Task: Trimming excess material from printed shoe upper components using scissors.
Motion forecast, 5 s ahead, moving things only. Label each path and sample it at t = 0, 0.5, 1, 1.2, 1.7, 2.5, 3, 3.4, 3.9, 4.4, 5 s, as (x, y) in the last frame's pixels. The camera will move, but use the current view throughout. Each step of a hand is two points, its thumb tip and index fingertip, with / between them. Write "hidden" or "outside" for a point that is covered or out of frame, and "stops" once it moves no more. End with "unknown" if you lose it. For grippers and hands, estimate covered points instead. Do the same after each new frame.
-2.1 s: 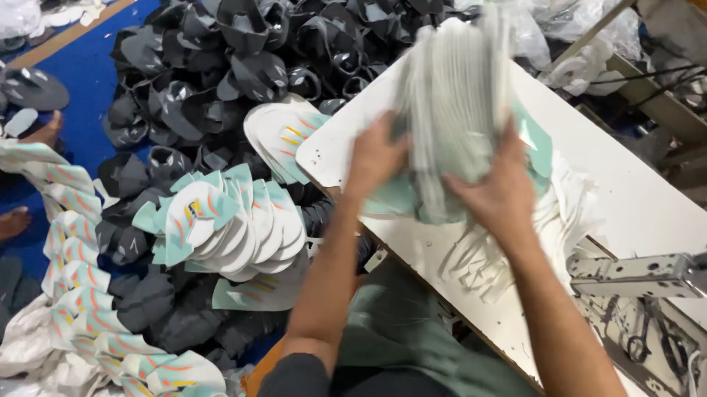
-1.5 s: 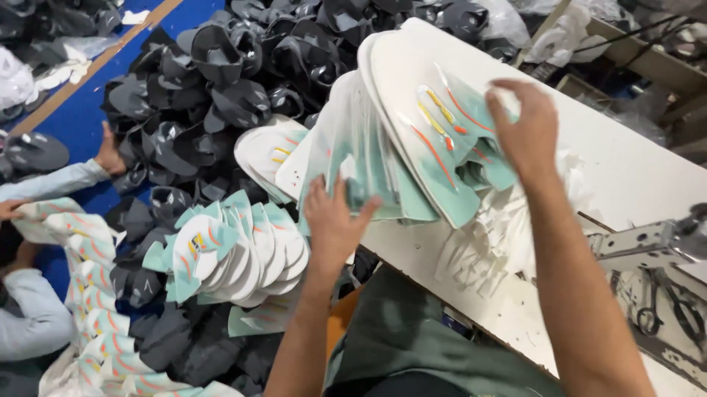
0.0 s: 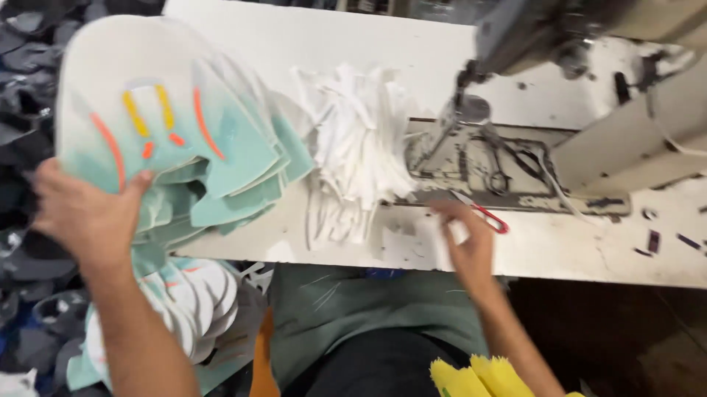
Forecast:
mint and white shoe upper: (152, 116) (126, 111) (205, 135) (278, 128) (307, 124) (304, 126) (318, 129) (334, 136) (351, 145) (373, 151) (381, 154)
large black scissors: (503, 163) (492, 190) (482, 214) (478, 223) (450, 215) (379, 245) (386, 218) (397, 213) (394, 218) (385, 218) (391, 220)
left hand: (151, 173)/(59, 158) (86, 140)/(27, 134) (212, 213)/(183, 194) (261, 192)/(254, 172) (286, 188)/(286, 170) (287, 183)/(282, 165) (302, 185)/(301, 172) (314, 192)/(316, 180) (329, 196)/(332, 184) (334, 189)/(339, 180) (337, 189)/(342, 178)

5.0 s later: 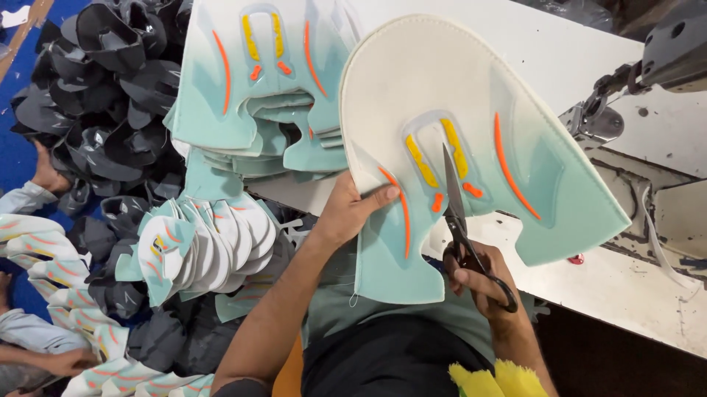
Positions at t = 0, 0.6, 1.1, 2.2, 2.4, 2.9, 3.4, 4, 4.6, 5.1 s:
mint and white shoe upper: (442, 161) (442, 177) (442, 205) (426, 206) (408, 208) (400, 194) (403, 183) (410, 180) (405, 163) (386, 166)
large black scissors: (457, 229) (453, 233) (447, 243) (439, 222) (430, 208) (411, 166) (406, 168) (414, 173) (417, 181) (424, 180)
left hand: (394, 191)/(398, 181) (393, 199)/(395, 179) (398, 183)/(387, 139) (381, 187)/(374, 149) (363, 192)/(355, 159) (337, 192)/(332, 166) (322, 197)/(321, 172) (332, 198)/(326, 167) (350, 207)/(345, 170) (353, 200)/(346, 180)
right hand: (459, 273)/(454, 271) (448, 275)/(448, 272) (440, 280)/(429, 281) (422, 259)/(415, 245) (422, 250)/(422, 236) (417, 247)/(414, 232) (411, 248)/(409, 239) (405, 257)/(403, 253) (407, 242)/(406, 238) (425, 237)/(423, 234)

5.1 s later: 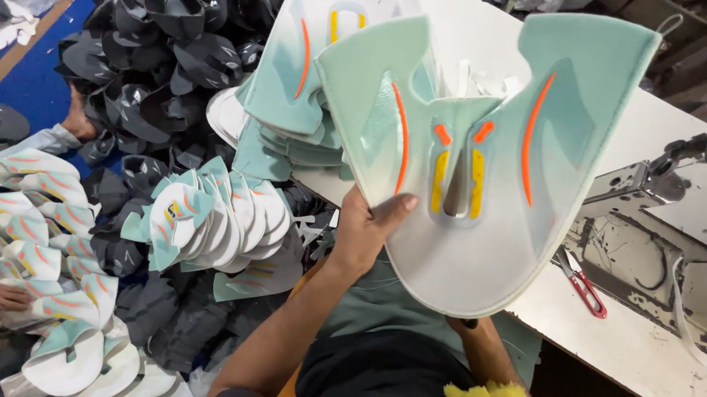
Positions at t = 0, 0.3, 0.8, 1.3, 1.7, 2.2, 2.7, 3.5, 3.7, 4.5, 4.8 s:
mint and white shoe upper: (461, 174) (459, 184) (462, 210) (464, 229) (448, 245) (462, 246) (408, 161) (53, 205) stops
mint and white shoe upper: (326, 33) (326, 33) (326, 33) (326, 33) (326, 33) (326, 33) (326, 33) (326, 33) (350, 56) (435, 127) (440, 131)
large black scissors: (456, 201) (452, 207) (454, 222) (455, 226) (462, 220) (481, 223) (509, 263) (487, 235) (486, 243) (454, 221) (454, 223)
left hand: (413, 201)/(407, 181) (413, 212)/(410, 195) (410, 214)/(411, 201) (414, 227)/(416, 212) (404, 219)/(412, 200) (427, 220)/(439, 198) (337, 182)/(321, 163) (296, 87)/(227, 45) (332, 76)/(270, 37) (402, 194)/(398, 174) (408, 197)/(407, 178)
right hand: (446, 256)/(443, 253) (452, 254)/(449, 251) (464, 253)/(460, 251) (477, 254)/(472, 252) (488, 256)/(482, 254) (530, 257)/(519, 253) (508, 245)/(495, 243) (466, 263)/(463, 266) (465, 267)/(463, 272) (424, 277)/(425, 265) (441, 271)/(439, 261)

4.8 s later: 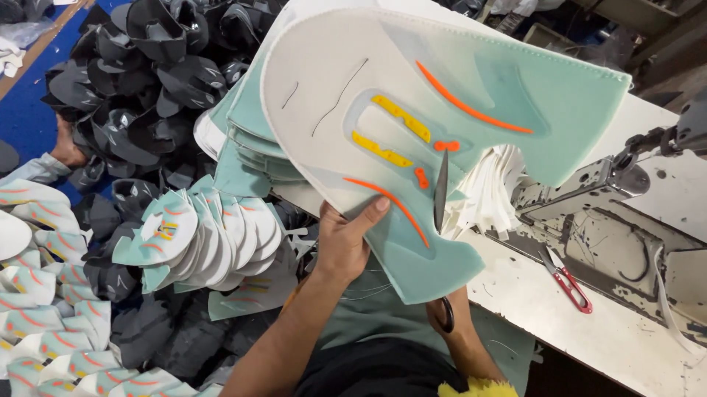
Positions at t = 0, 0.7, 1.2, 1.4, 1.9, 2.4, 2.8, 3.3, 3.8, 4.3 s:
mint and white shoe upper: (402, 139) (426, 157) (445, 168) (447, 174) (451, 186) (453, 196) (457, 203) (451, 211) (440, 214) (448, 202)
large black scissors: (440, 226) (452, 232) (454, 239) (452, 241) (453, 244) (451, 243) (454, 244) (449, 236) (439, 222) (426, 185)
left hand: (382, 203)/(381, 185) (394, 210)/(398, 193) (391, 204)/(398, 190) (393, 207)/(400, 191) (396, 214)/(405, 195) (402, 178)/(396, 141) (405, 192)/(399, 158) (400, 187)/(396, 147) (376, 190)/(379, 168) (367, 196)/(371, 174)
right hand: (429, 274)/(427, 264) (450, 269)/(438, 268) (449, 287)/(445, 282) (449, 285)/(441, 280) (439, 283)/(443, 282) (445, 280)/(436, 282) (438, 279)/(440, 284) (437, 277)/(427, 267) (424, 268)/(433, 251) (409, 260)/(408, 244)

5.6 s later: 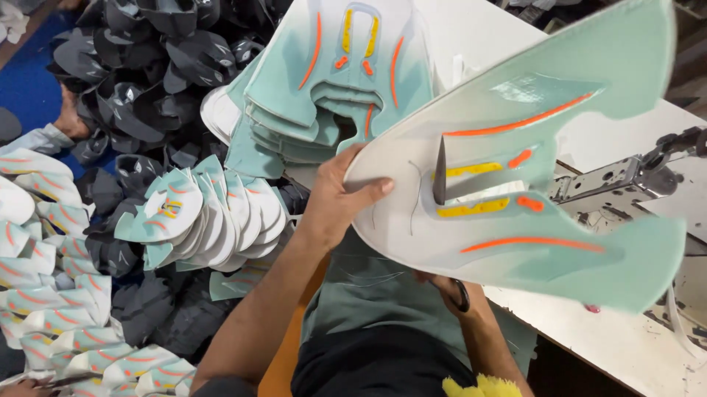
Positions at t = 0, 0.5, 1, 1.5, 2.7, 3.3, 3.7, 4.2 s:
mint and white shoe upper: (482, 185) (482, 161) (458, 162) (462, 187) (457, 231) (442, 233) (167, 100) outside
large black scissors: (441, 193) (452, 191) (455, 192) (457, 202) (462, 216) (467, 211) (462, 220) (464, 221)
left hand: (393, 187)/(391, 155) (408, 195)/(407, 157) (406, 189)/(400, 167) (411, 204)/(410, 185) (407, 216)/(415, 197) (399, 215)/(411, 186) (141, 161)/(106, 148) (237, 134)/(192, 115)
right hand: (425, 266)/(421, 259) (431, 270)/(426, 260) (430, 258)/(426, 251) (439, 258)/(437, 255) (450, 255)/(449, 256) (448, 243)/(448, 249) (440, 239)/(440, 248) (445, 239)/(442, 252)

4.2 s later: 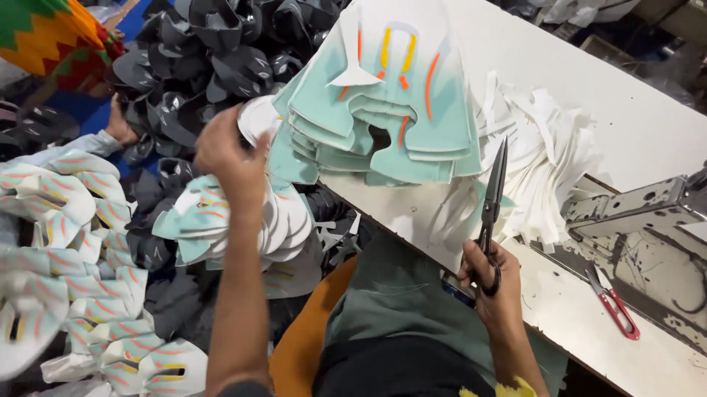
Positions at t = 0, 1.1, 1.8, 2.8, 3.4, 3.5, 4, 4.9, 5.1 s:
mint and white shoe upper: (395, 60) (398, 21) (434, 129) (455, 157) (473, 164) (476, 165) (474, 173) (478, 209) (476, 205)
large black scissors: (488, 226) (473, 236) (458, 227) (476, 234) (477, 237) (478, 238) (473, 241) stops
left hand: (273, 135)/(234, 116) (345, 90)/(317, 63) (393, 184)/(388, 165) (410, 201)/(413, 186) (412, 184)/(416, 158) (414, 184)/(420, 160) (415, 186)/(423, 164) (430, 186)/(427, 151) (430, 176)/(429, 152)
right hand: (469, 243)/(465, 256) (454, 260)/(453, 272) (444, 282)/(441, 278) (456, 256)/(448, 253) (473, 282)/(467, 277) (474, 282)/(466, 276) (461, 280)/(463, 280) (452, 275)/(450, 274) (453, 271)/(455, 274)

